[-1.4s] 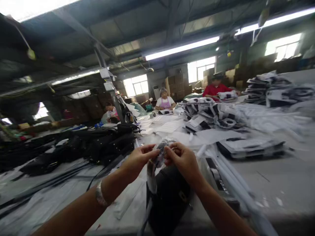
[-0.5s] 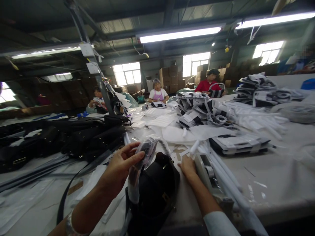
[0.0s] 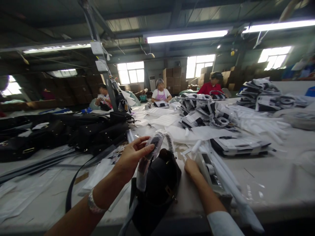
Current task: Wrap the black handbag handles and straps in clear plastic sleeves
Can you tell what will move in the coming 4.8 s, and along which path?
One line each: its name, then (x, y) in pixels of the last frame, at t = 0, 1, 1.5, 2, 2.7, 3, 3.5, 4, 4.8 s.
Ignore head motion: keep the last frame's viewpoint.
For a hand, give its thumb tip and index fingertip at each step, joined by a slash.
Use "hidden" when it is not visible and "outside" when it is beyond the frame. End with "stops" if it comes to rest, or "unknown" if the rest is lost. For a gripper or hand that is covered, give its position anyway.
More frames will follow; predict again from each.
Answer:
black handbag with coiled wrapped strap: (157, 185) (160, 187) (161, 196) (162, 199) (160, 197) (161, 198) (157, 198) (157, 204) (157, 208)
small cardboard strip: (184, 158) (185, 156) (160, 160) (156, 168) (150, 145) (161, 151) (164, 157) (161, 152) (160, 157)
left hand: (156, 145)/(152, 138) (155, 146)/(151, 139) (159, 152)/(155, 143) (162, 157)/(159, 147) (163, 156)/(157, 148) (163, 156)/(157, 150) (162, 157)/(159, 150) (158, 158)/(158, 149) (154, 161)/(156, 157)
right hand: (183, 164)/(185, 162) (186, 155)/(183, 155) (160, 157)/(160, 163) (166, 155)/(156, 154) (163, 156)/(154, 152) (165, 156)/(157, 149) (166, 160)/(164, 154) (160, 158)/(157, 152) (158, 159)/(158, 158)

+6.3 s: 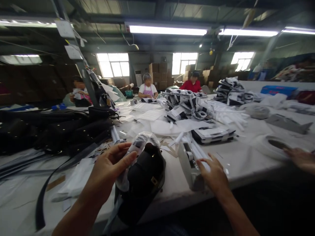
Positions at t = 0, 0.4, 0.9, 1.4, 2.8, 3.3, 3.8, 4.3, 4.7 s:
black handbag with coiled wrapped strap: (141, 178) (141, 178) (141, 178) (141, 191) (148, 186) (149, 176) (149, 167) (150, 159) (150, 178)
small cardboard strip: (134, 148) (135, 150) (135, 150) (141, 152) (145, 152) (145, 145) (144, 138) (144, 132) hidden
brown hang tag with string: hidden hidden hidden hidden (100, 148) (100, 148) (105, 147) (98, 144) (122, 163)
left hand: (138, 153)/(132, 146) (139, 153)/(134, 146) (138, 153)/(133, 146) (145, 158)/(141, 149) (145, 162)/(141, 149) (101, 141)/(101, 140) (103, 144)/(101, 142) (98, 122)/(98, 125) (119, 120)/(118, 125)
right hand: (196, 160)/(198, 160) (201, 164)/(199, 165) (199, 187)/(200, 188) (146, 159)/(146, 165) (150, 155)/(148, 150) unknown

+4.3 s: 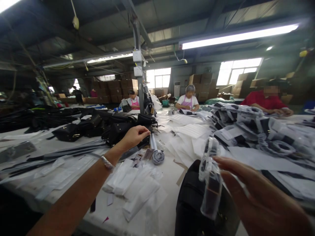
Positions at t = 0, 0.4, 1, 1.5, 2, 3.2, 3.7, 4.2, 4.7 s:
black handbag with coiled wrapped strap: (204, 200) outside outside outside outside outside outside outside outside
brown hang tag with string: (148, 155) (204, 222) outside outside outside (220, 221) (227, 228) outside outside
left hand: (150, 132)/(149, 134) (199, 150)/(192, 154) (214, 181)/(213, 186) (237, 222)/(235, 210) (201, 201)/(201, 193) (218, 213)/(206, 185) (216, 220)/(226, 203) outside/(219, 226) outside/(173, 231)
right hand: (222, 173)/(219, 159) (195, 175)/(191, 171) (266, 221)/(256, 221) (221, 202)/(216, 206) (238, 233)/(228, 216) (216, 212)/(215, 210) (238, 217)/(219, 187) (230, 214)/(223, 214) (225, 216)/(221, 211)

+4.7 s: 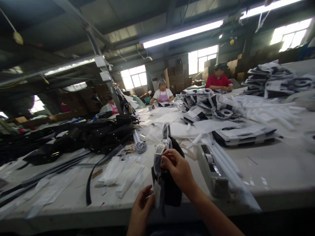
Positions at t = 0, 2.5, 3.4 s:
black handbag with coiled wrapped strap: (166, 178) (168, 106) (168, 106)
black handbag with gold clasp: (124, 121) (125, 111) (161, 161)
left hand: (153, 193)/(150, 186) (116, 104)/(116, 103) (175, 186)/(162, 164)

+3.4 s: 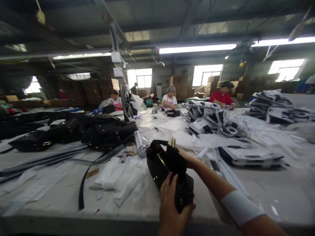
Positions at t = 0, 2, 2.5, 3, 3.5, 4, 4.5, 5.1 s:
black handbag with gold clasp: (169, 172) (177, 176) (177, 176) (177, 176) (177, 176) (177, 176) (177, 176) (171, 191)
black strap in clear sleeve: hidden (115, 150) (90, 137) (73, 95) (144, 225) (168, 214) (170, 199) (168, 182)
left hand: (187, 204)/(175, 176) (110, 153)/(108, 151) (99, 125)/(97, 128) (74, 103)/(77, 106) outside (170, 217)/(168, 222) (185, 194)/(179, 201) (197, 171)/(191, 175)

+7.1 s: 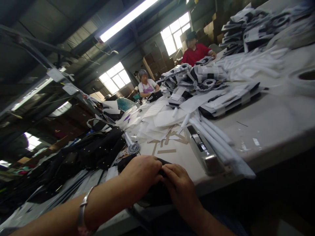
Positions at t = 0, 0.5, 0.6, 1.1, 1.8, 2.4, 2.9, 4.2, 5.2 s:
black strap in clear sleeve: (134, 211) (134, 210) (134, 212) (134, 209) (132, 214) (133, 215) (131, 224) (140, 193) (143, 189)
left hand: (161, 176)/(158, 175) (158, 175)/(161, 176) (159, 174)/(163, 174) (155, 174)/(159, 169) (155, 175)/(155, 177) (157, 173)/(162, 165) (161, 186)/(164, 178) (158, 186)/(158, 177) (158, 186)/(156, 173)
right hand: (165, 176)/(159, 168) (164, 178)/(162, 171) (164, 178)/(161, 171) (161, 178)/(159, 170) (161, 180)/(159, 172) (162, 179)/(159, 172) (162, 181)/(163, 180) (173, 184)/(171, 178) (166, 181)/(165, 177)

